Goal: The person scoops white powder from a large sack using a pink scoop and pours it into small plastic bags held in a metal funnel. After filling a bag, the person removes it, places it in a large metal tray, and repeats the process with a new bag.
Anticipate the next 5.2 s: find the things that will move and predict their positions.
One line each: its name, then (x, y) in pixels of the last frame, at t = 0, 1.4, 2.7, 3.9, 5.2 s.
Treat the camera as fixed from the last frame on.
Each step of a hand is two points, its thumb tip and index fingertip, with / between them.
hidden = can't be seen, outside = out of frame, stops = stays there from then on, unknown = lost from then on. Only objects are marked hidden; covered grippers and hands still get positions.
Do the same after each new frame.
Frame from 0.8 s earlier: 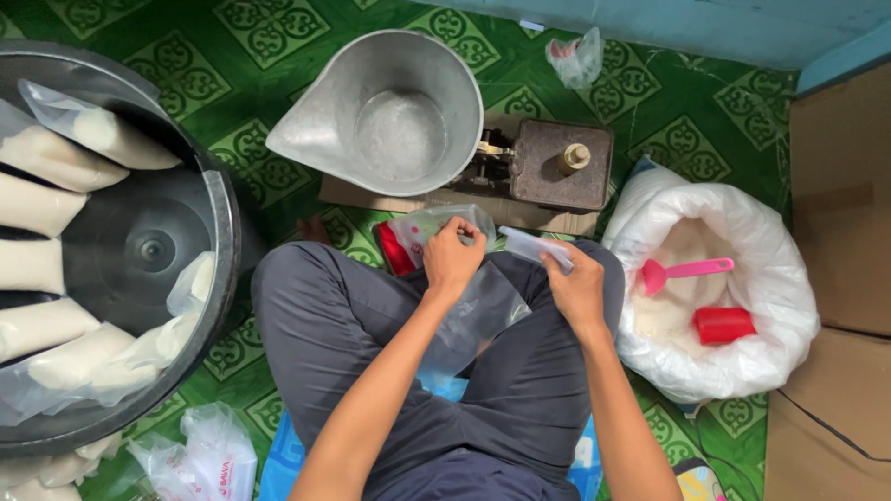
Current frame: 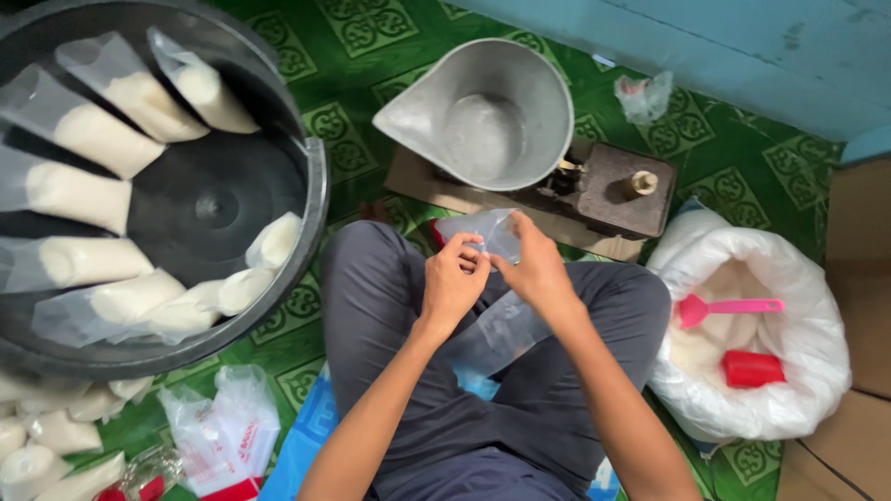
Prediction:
pack of plastic bags with red header: (471, 234) (374, 187) (386, 196) stops
small clear plastic bag: (498, 334) (498, 334) (523, 322) (688, 316) (669, 292)
left hand: (482, 258)/(480, 246) (393, 340)/(393, 324) (530, 326)/(539, 303) (733, 347)/(742, 335) (717, 309)/(738, 301)
right hand: (491, 259)/(512, 213) (397, 214)/(378, 189) (525, 400)/(554, 376) (736, 347)/(726, 325) (758, 316)/(756, 312)

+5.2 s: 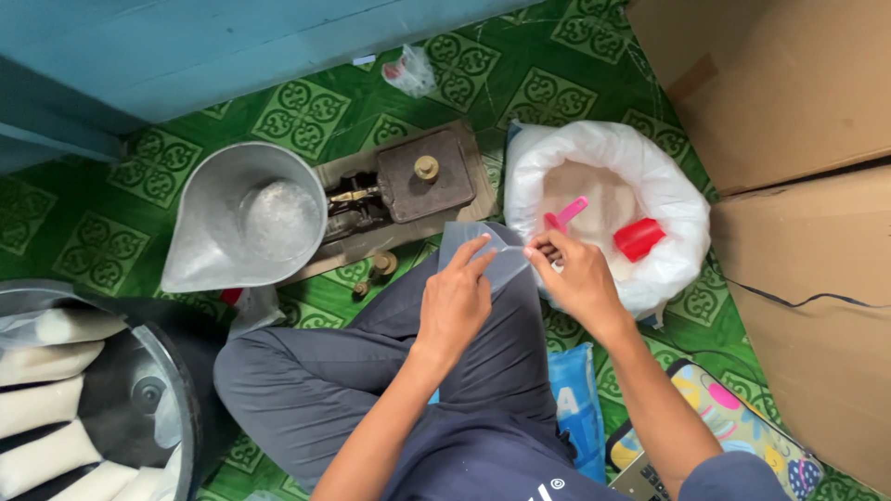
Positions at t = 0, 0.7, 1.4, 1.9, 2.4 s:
small clear plastic bag: (482, 256) (491, 250) (497, 249) (496, 239) (497, 239)
pink plastic scoop: (564, 216) (568, 235) (576, 217) (610, 233) (651, 238)
left hand: (476, 278)/(494, 257) (513, 265)/(527, 247) (536, 255)/(546, 233) (552, 236)/(556, 216) (556, 237)/(564, 214)
right hand: (529, 250)/(530, 245) (592, 261)/(590, 250) (579, 252)/(576, 234) (629, 253)/(630, 244) (679, 260)/(678, 247)

